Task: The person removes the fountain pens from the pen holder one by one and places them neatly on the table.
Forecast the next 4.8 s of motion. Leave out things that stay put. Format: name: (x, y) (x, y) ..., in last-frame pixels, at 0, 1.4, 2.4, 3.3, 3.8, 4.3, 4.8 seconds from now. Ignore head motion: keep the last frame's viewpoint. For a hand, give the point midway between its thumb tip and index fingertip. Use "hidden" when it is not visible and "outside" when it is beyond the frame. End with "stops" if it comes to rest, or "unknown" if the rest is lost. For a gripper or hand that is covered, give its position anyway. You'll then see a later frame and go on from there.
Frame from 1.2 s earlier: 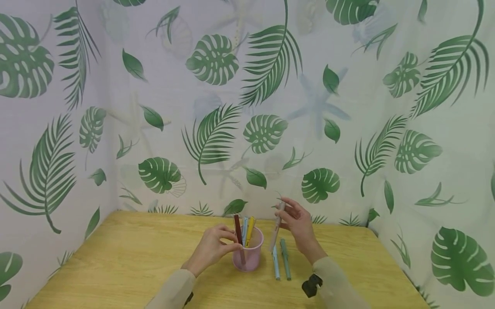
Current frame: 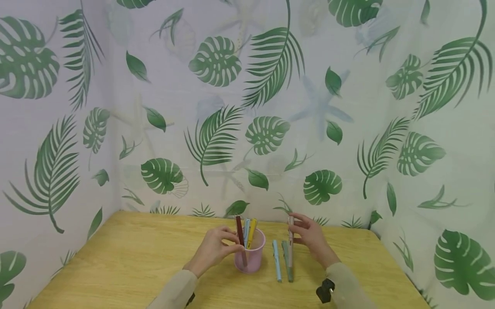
taupe fountain pen: (291, 241) (298, 253) (298, 260) stops
right hand: (293, 214) (298, 224) (298, 232) (296, 236) (297, 236) (297, 236) (299, 233)

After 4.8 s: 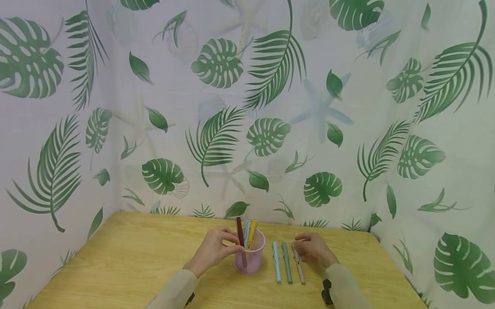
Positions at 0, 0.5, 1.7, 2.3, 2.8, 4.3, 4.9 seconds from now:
yellow fountain pen: (251, 238) (251, 238) (251, 238) (251, 238) (251, 238) (260, 234) (261, 233)
right hand: (299, 234) (295, 230) (273, 226) (268, 220) (263, 216) (268, 210) (269, 208)

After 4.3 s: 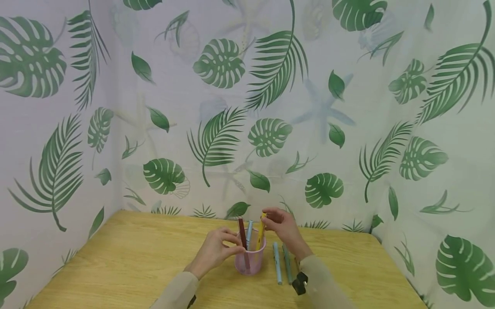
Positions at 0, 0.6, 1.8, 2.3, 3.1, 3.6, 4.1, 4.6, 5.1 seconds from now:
yellow fountain pen: (261, 234) (262, 233) (261, 227) (265, 227) (280, 226) (291, 233) (296, 238) (302, 243) (307, 250)
right hand: (269, 210) (270, 208) (277, 206) (280, 205) (290, 201) (297, 204) (301, 209) (303, 214) (305, 220)

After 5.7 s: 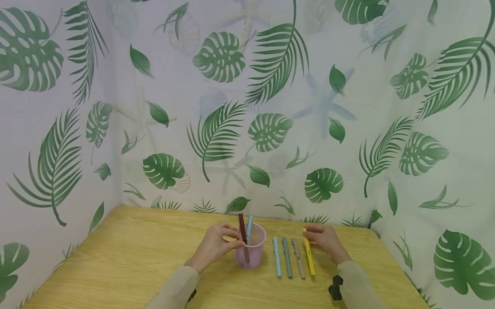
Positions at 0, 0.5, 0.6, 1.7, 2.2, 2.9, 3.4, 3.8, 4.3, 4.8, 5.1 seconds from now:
right hand: (307, 224) (307, 228) (307, 229) (306, 232) (307, 232) (310, 228) (302, 223) (288, 224) (275, 221) (266, 215) (265, 213)

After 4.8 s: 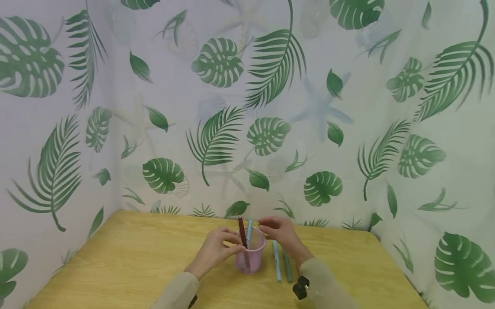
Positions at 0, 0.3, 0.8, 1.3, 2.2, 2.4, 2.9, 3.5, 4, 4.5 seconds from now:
light blue fountain pen: (249, 236) (249, 236) (249, 236) (249, 237) (256, 235) (257, 233) (263, 228) (260, 225) (259, 220) (266, 216)
right hand: (265, 218) (264, 217) (259, 216) (256, 216) (265, 207) (267, 207) (272, 203) (274, 202) (275, 204) (284, 201)

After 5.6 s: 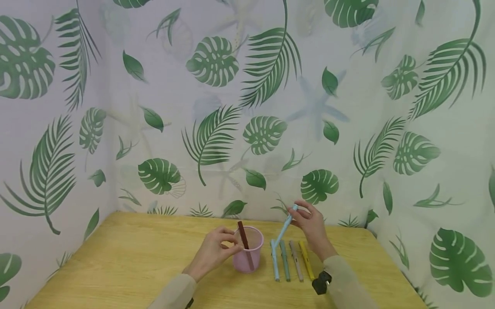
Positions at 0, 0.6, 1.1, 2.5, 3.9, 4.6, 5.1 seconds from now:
light blue fountain pen: (285, 227) (296, 235) (306, 245) (319, 261) stops
right hand: (295, 202) (301, 207) (305, 214) (312, 231) stops

